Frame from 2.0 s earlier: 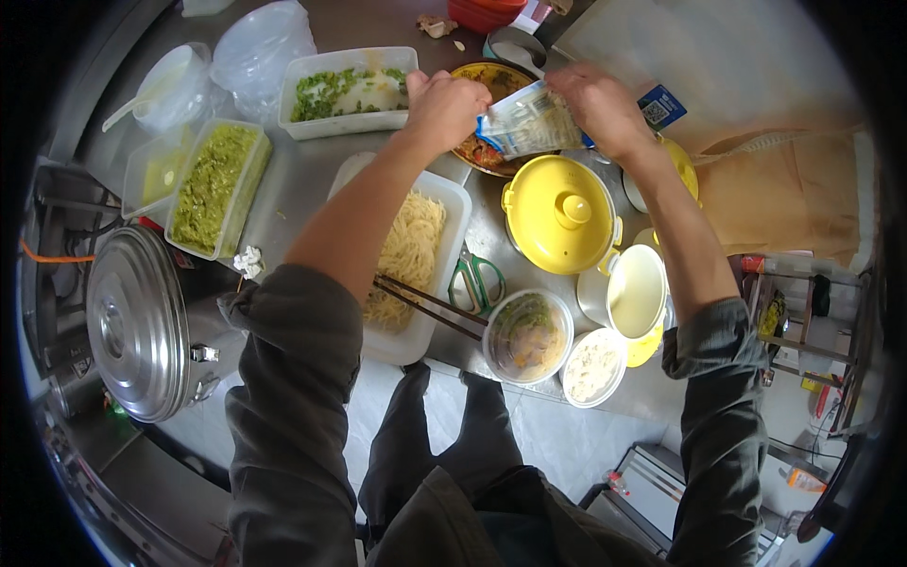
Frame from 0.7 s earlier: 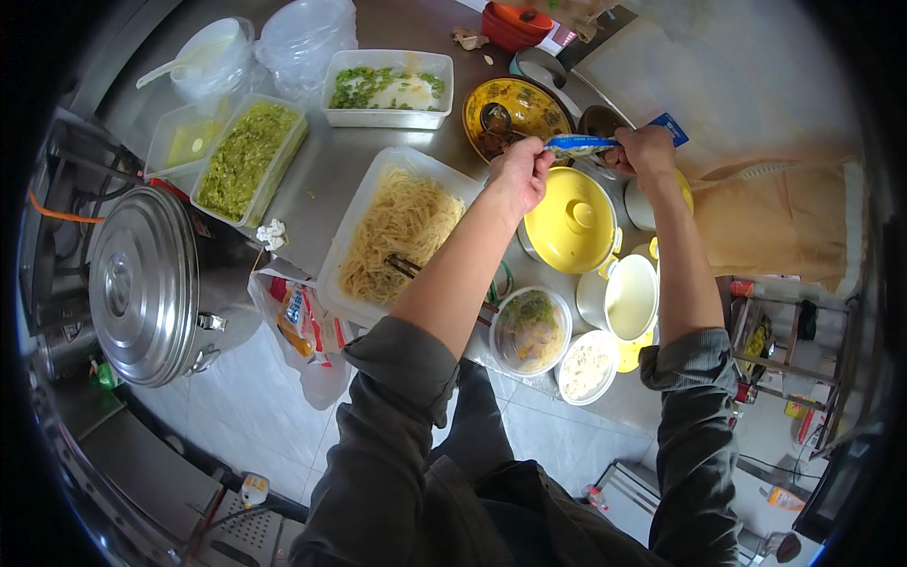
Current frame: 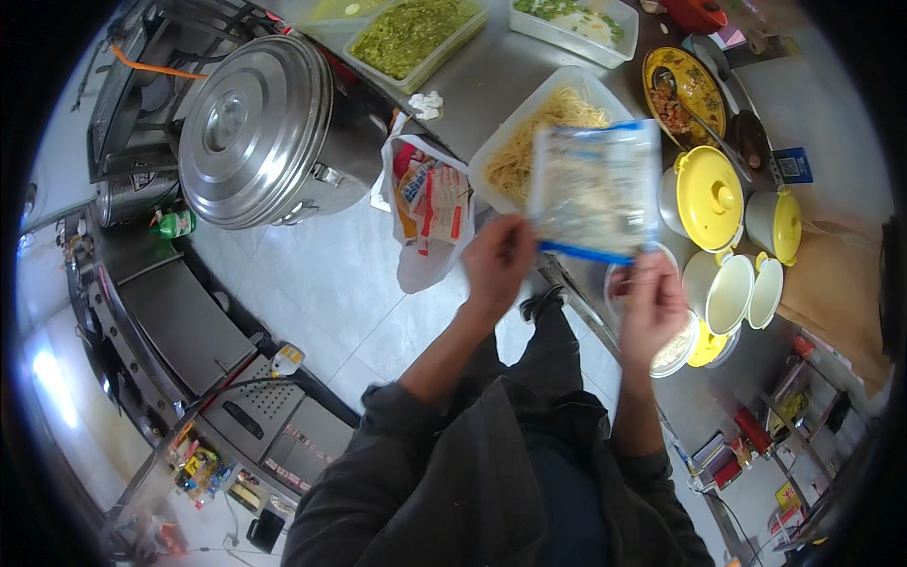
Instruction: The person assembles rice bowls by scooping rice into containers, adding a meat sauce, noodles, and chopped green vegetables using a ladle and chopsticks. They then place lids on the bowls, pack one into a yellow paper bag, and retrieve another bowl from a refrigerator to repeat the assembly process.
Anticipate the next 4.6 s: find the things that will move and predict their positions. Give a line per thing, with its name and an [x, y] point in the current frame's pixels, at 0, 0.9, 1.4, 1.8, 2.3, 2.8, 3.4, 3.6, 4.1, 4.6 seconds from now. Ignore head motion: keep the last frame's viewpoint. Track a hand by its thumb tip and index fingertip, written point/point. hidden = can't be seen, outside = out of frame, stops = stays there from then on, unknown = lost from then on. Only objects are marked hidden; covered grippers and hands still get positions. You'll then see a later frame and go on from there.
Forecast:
blue and clear plastic food pouch: [595, 191] [424, 218] stops
green-handled scissors: hidden [618, 199] [682, 237] [730, 153] [724, 135] [698, 122] [698, 110] [693, 95] [686, 81] [706, 123]
left hand: [528, 232]/[525, 226] [490, 242]/[498, 241] [512, 266]/[516, 255] [502, 285]/[507, 276] [487, 293]/[490, 284] [485, 289]/[487, 281] [476, 288]/[480, 280] [474, 290]/[478, 282] [471, 294]/[472, 287] [473, 283]/[476, 276]
right hand: [645, 261]/[639, 252] [619, 198]/[633, 185] [656, 244]/[665, 232] [718, 166]/[723, 151] [720, 149]/[725, 140] [674, 128]/[690, 134] [721, 127]/[716, 114] [705, 97]/[700, 90] [700, 80]/[696, 76] [730, 136]/[726, 128]

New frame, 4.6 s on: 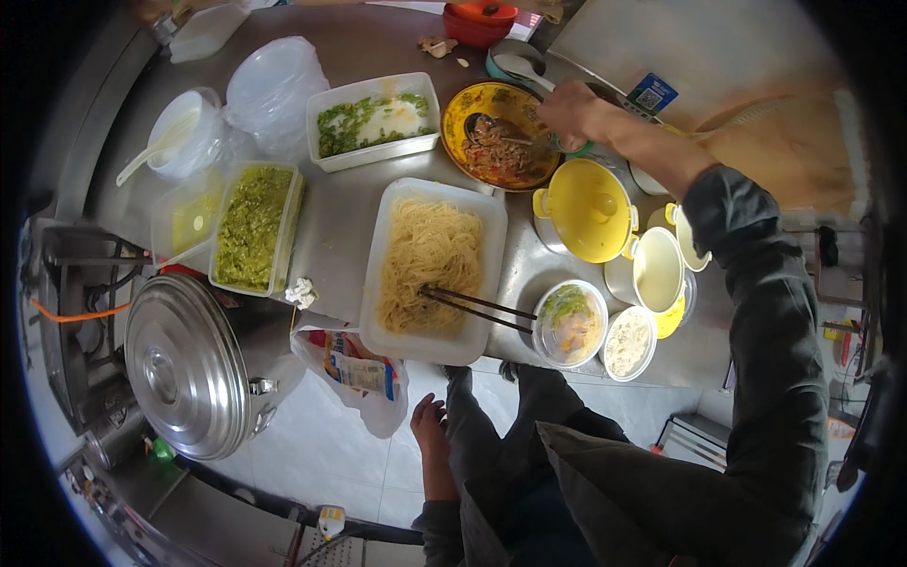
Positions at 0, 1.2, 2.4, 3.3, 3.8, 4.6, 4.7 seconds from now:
green-handled scissors: [546, 140] [542, 141] [545, 146] [536, 141] [530, 155] [538, 147] [539, 146]
right hand: [576, 134]/[568, 127] [552, 139]/[546, 132] [557, 153]/[558, 141] [547, 139]/[543, 137] [552, 154]/[548, 144] [543, 159]/[546, 138] [545, 160]/[550, 137]

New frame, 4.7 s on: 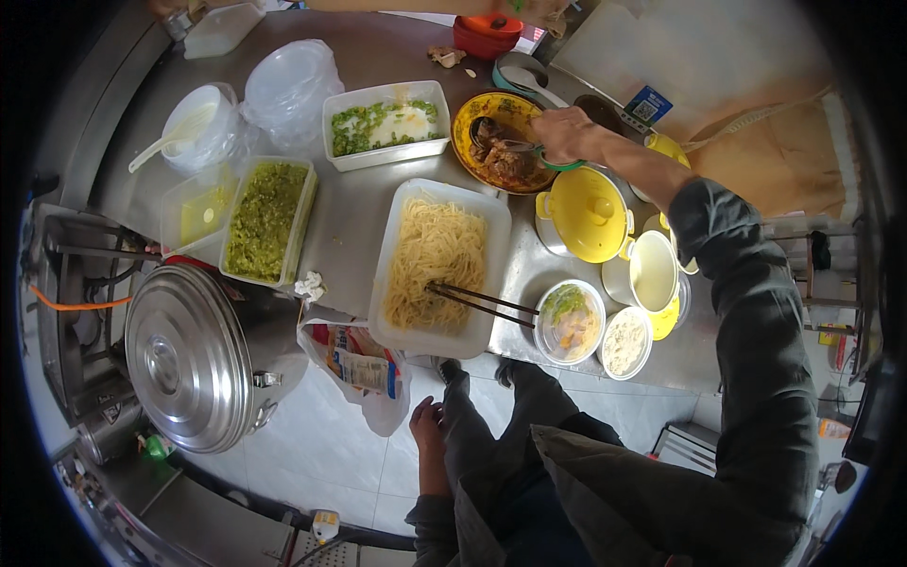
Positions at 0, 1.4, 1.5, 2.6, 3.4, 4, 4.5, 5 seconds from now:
green-handled scissors: [540, 153] [651, 306] [667, 327] [654, 356] stops
metal ladle: [516, 142] [516, 142] [516, 142] [530, 140] [551, 174] [389, 137] [402, 175] [423, 153]
left hand: [432, 405]/[432, 396] [430, 393]/[429, 381] [429, 394]/[428, 383] [452, 410]/[452, 401] [340, 152]/[353, 157] [358, 170]/[369, 170] [361, 177]/[360, 169] [349, 170]/[353, 176]
right hand: [546, 165]/[551, 145] [636, 304]/[655, 282] [654, 338]/[671, 327] [592, 153]/[591, 152] [572, 198]/[555, 175] [400, 169]/[387, 150] [398, 169]/[396, 166] [452, 139]/[437, 141]

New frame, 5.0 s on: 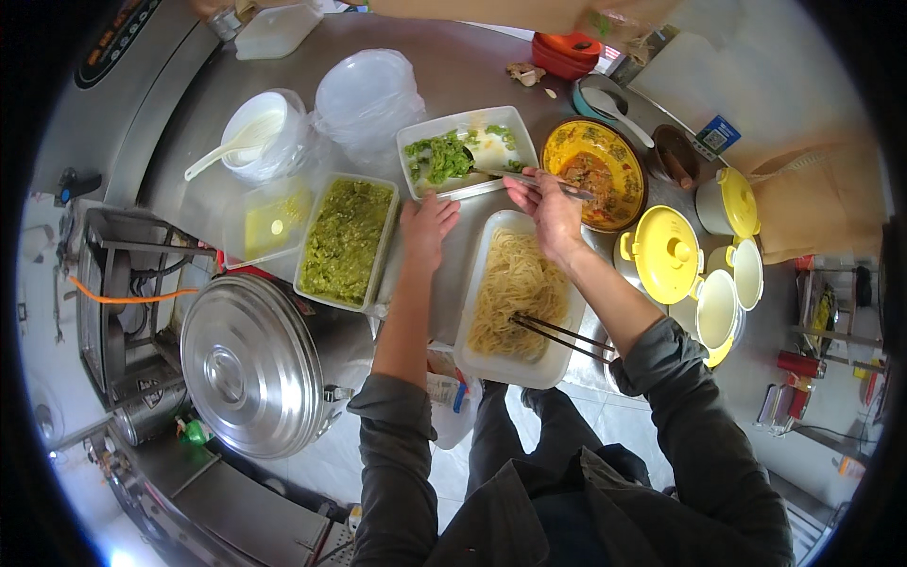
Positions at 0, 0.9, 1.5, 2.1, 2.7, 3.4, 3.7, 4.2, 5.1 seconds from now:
metal ladle: [500, 173] [656, 216] [662, 207] [659, 183] [665, 202] [655, 234] [653, 218] [650, 203] [625, 205]
white plastic bowl of rice: [683, 375] [683, 375] [682, 376] [687, 402] [660, 409] [536, 400] [524, 386] [499, 348] [497, 283]
left hand: [433, 193]/[433, 197] [573, 410]/[575, 405] [660, 395]/[651, 394] [662, 417]/[652, 396] [626, 442]/[623, 405] [503, 446]/[496, 399] [490, 437]/[479, 385] [467, 408]/[447, 355] [461, 341]/[450, 293]
right hand: [542, 172]/[526, 173] [661, 220]/[654, 198] [659, 195]/[646, 183] [650, 187]/[642, 172] [649, 200]/[644, 191] [646, 237]/[637, 218] [639, 230]/[637, 216] [639, 208]/[635, 195] [629, 197]/[620, 195]

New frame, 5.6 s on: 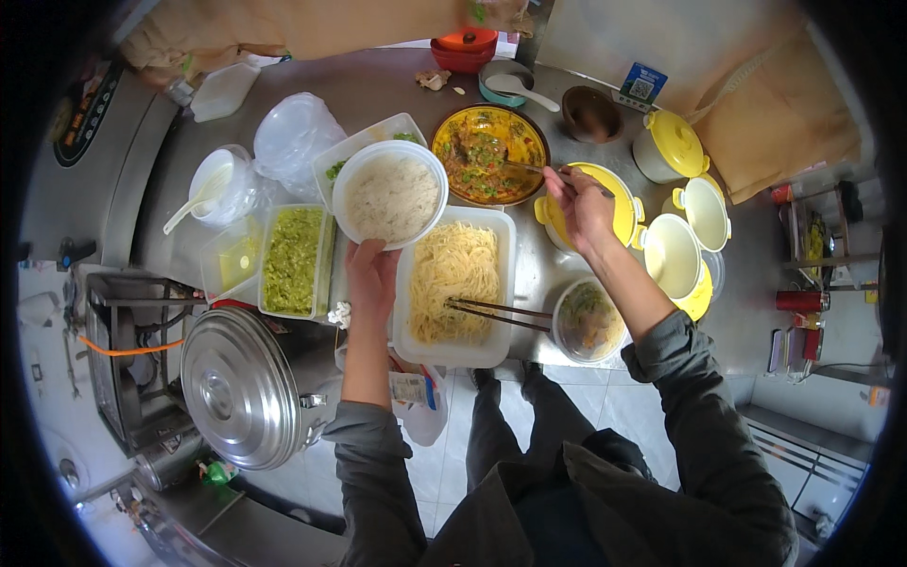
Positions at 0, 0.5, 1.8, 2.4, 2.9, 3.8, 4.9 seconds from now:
metal ladle: [522, 167] [538, 157] [520, 163] [514, 182] [541, 151] [498, 239] [497, 244]
white plastic bowl of rice: [390, 196] [433, 177] [366, 247] [368, 252] [410, 200] [425, 203] [426, 228]
left hand: [381, 243]/[374, 210] [414, 210]/[416, 191] [344, 303]/[343, 256] [350, 309]/[348, 259] [389, 244]/[394, 206] [403, 251]/[411, 212] [398, 275]/[409, 239]
right hand: [572, 169]/[561, 169] [607, 163]/[587, 164] [526, 177]/[526, 169] [558, 181]/[541, 180] [607, 162]/[586, 158] [561, 304]/[542, 281] [553, 324]/[540, 305]

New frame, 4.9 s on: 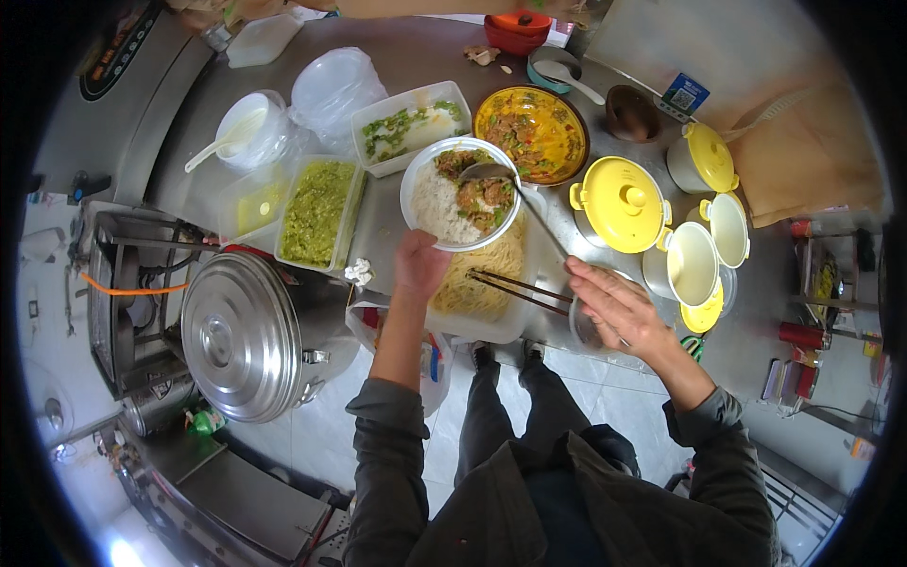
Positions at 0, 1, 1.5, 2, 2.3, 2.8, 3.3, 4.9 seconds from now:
metal ladle: [537, 217] [569, 158] [565, 163] [572, 164] [599, 145] [538, 207] [497, 257] [527, 156]
white plastic bowl of rice: [461, 194] [415, 206] [431, 194] [431, 189] [442, 175] [454, 184] [444, 192] [407, 346]
pair of dark chopsticks: [520, 291] [520, 291] [520, 291] [520, 291] [520, 291] [520, 291] [520, 291] [514, 267]
left hand: [427, 237]/[441, 203] [392, 257]/[395, 212] [404, 239]/[409, 200] [407, 234]/[410, 194] [417, 218]/[426, 184] [424, 225]/[436, 190] [412, 232]/[427, 200] [363, 372]/[380, 338]
right hand: [580, 305]/[572, 283] [613, 157]/[595, 157] [583, 157]/[577, 162] [615, 165]/[599, 163] [657, 171]/[636, 162] [587, 281]/[575, 253] [580, 322]/[563, 309] [517, 265]/[513, 261]

